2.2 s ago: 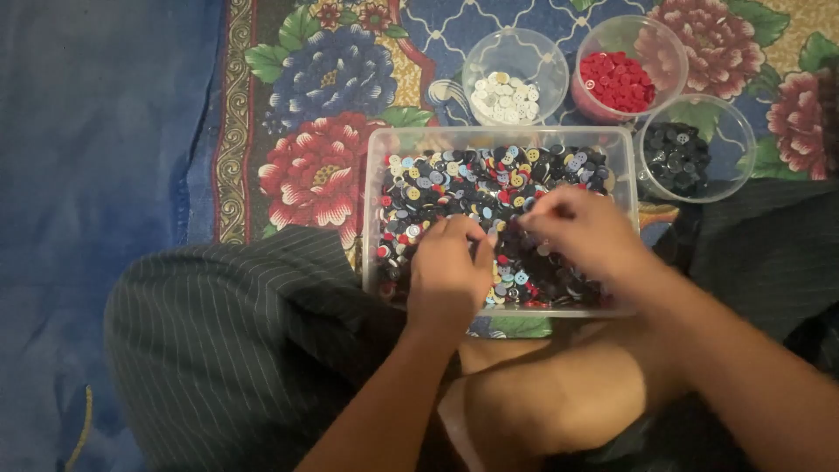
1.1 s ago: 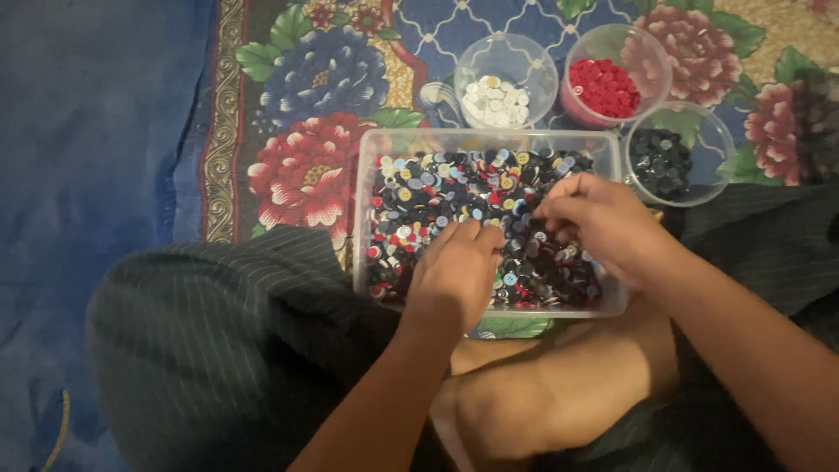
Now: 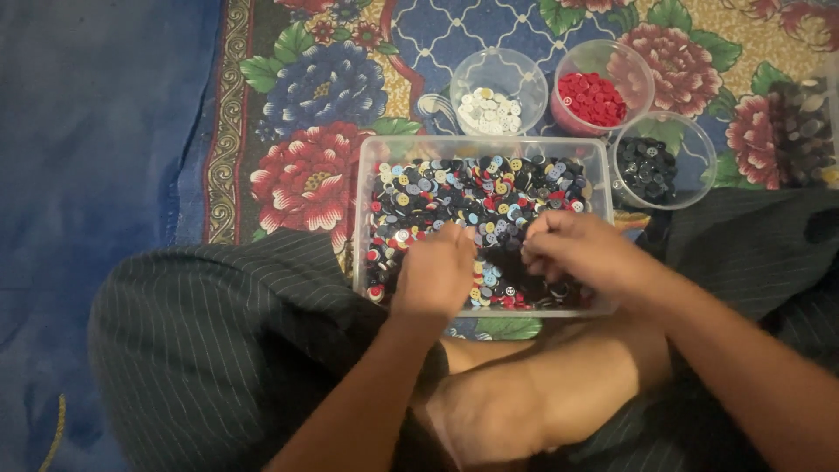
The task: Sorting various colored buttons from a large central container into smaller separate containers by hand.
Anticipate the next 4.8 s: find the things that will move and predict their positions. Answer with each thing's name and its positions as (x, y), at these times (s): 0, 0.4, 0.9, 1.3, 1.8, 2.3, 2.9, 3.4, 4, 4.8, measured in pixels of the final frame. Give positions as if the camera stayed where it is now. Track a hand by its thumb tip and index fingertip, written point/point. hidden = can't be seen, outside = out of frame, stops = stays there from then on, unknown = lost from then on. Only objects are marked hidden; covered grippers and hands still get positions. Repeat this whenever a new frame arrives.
left hand: (470, 232)/(462, 255) (482, 248)/(473, 272) (508, 289)/(478, 276) (494, 267)/(480, 276) (495, 286)/(485, 266) (476, 277)/(478, 284) (473, 272)/(473, 281) (506, 271)/(488, 276) (499, 270)/(491, 287) (492, 272)/(490, 274)
right hand: (530, 242)/(529, 252) (534, 292)/(527, 287) (527, 263)/(535, 260) (523, 271)/(530, 275) (511, 253)/(538, 253) (528, 302)/(530, 302) (520, 290)/(522, 288) (531, 254)/(525, 265) (528, 280)/(528, 292) (521, 293)/(529, 294)

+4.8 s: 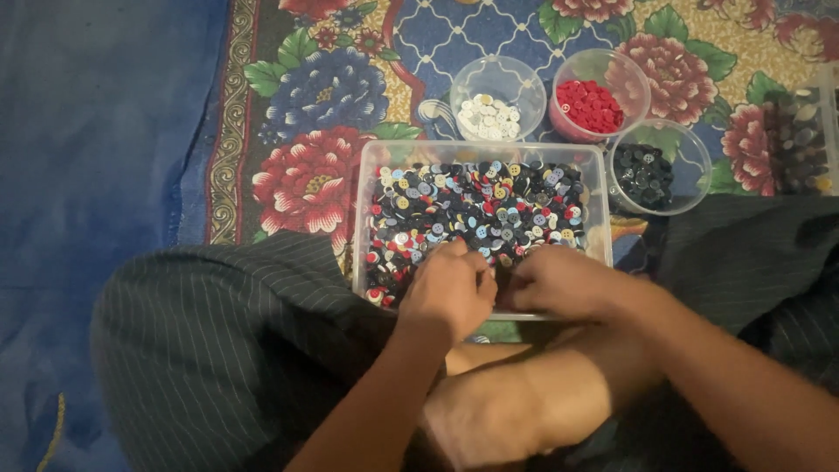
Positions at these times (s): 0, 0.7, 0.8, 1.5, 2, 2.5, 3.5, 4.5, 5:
left hand: (485, 277)/(483, 280) (499, 289)/(493, 286) (495, 287)/(490, 291) (486, 241)/(466, 261) (453, 222)/(442, 246) (447, 221)/(441, 243) (471, 238)/(469, 246) (479, 203)/(472, 205) (479, 221)/(468, 210)
right hand: (513, 298)/(521, 300) (579, 217)/(577, 227) (595, 216)/(594, 234) (572, 194)/(587, 236) (488, 205)/(497, 209) (484, 212)/(488, 208) (502, 234)/(497, 228) (525, 195)/(538, 199) (515, 211)/(524, 208)

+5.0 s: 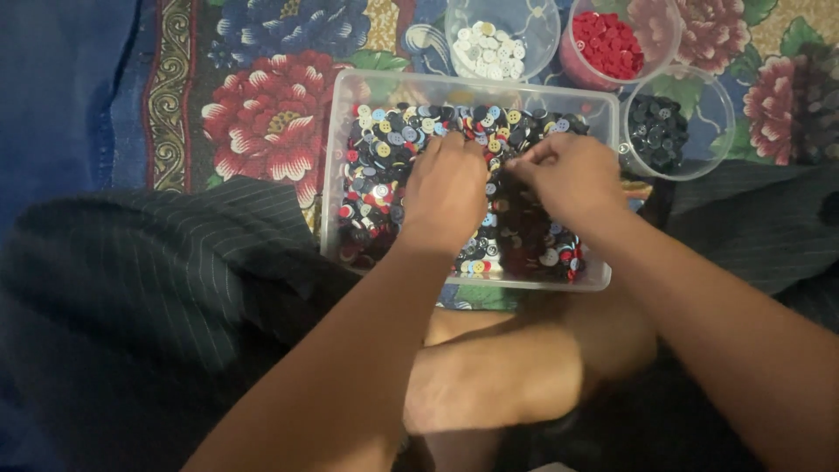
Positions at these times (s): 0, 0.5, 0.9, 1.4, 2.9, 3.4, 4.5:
handful of red buttons: hidden hidden (517, 209) hidden hidden (620, 44) hidden
left hand: (479, 179)/(468, 166) (466, 157)/(463, 168) (489, 185)/(485, 192) (476, 162)/(463, 153) (459, 189)/(449, 200) (463, 196)/(454, 206) (632, 27)/(619, 12)
right hand: (519, 169)/(527, 168) (525, 181)/(531, 177) (508, 185)/(492, 182) (525, 193)/(519, 186) (524, 205)/(523, 200) (597, 68)/(598, 63) (651, 124)/(617, 107)

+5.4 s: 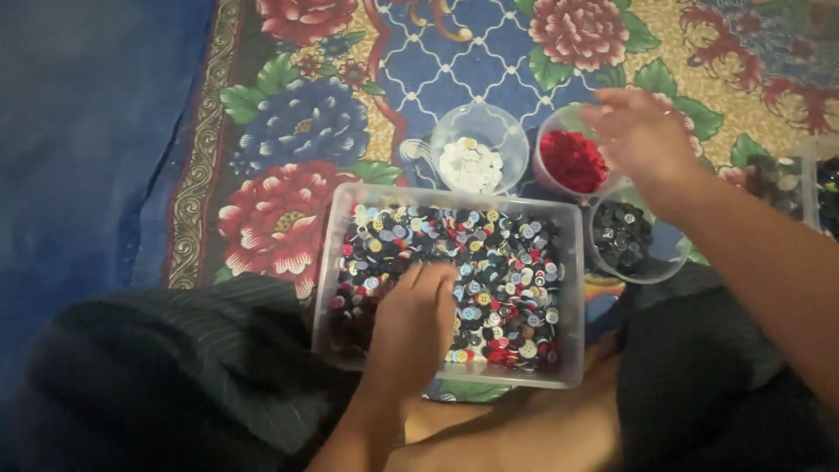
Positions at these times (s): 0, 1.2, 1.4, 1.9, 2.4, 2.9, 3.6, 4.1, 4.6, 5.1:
left hand: (447, 292)/(455, 275) (447, 301)/(454, 278) (451, 304)/(441, 267) (459, 303)/(461, 286) (464, 288)/(416, 245) (427, 280)/(414, 247) (401, 267)/(411, 250) (428, 271)/(425, 269) (431, 294)/(425, 279) (417, 272)/(414, 261)
right hand: (609, 146)/(582, 120) (637, 228)/(644, 201) (512, 297)/(496, 267) (496, 338)/(473, 332) (506, 326)/(490, 317) (515, 324)/(493, 279) (507, 317)/(499, 307) (519, 320)/(517, 308) (525, 313)/(513, 301) (524, 316)/(511, 297)

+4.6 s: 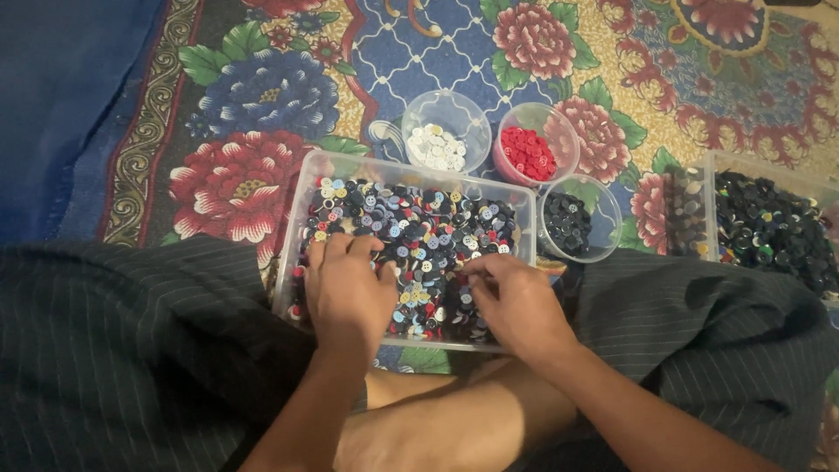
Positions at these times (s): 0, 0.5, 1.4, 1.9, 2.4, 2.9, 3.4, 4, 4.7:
left hand: (387, 268)/(381, 254) (379, 241)/(375, 233) (393, 254)/(377, 249) (358, 226)/(351, 225) (351, 232)/(354, 229) (372, 250)/(379, 250) (392, 270)/(396, 274) (381, 272)/(390, 267) (390, 263)/(375, 274)
right hand: (475, 284)/(463, 275) (473, 287)/(462, 270) (468, 289)/(458, 277) (448, 307)/(437, 270) (454, 297)/(449, 287) (462, 287)/(458, 271) (488, 251)/(479, 238) (499, 252)/(483, 253) (433, 294)/(435, 287)

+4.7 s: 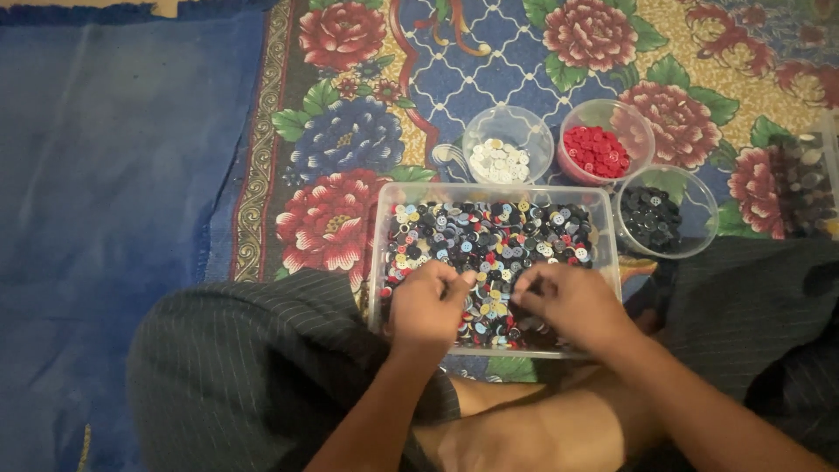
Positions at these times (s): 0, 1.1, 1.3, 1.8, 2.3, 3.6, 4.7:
left hand: (468, 277)/(457, 287) (446, 277)/(446, 280) (433, 277)/(456, 279) (460, 282)/(444, 281) (450, 269)/(445, 281) (459, 271)/(452, 280) (464, 268)/(449, 269)
right hand: (520, 302)/(523, 294) (534, 274)/(536, 266) (514, 290)/(517, 280) (529, 270)/(531, 262) (535, 269)/(519, 256) (531, 272)/(525, 276) (508, 299)/(522, 294)

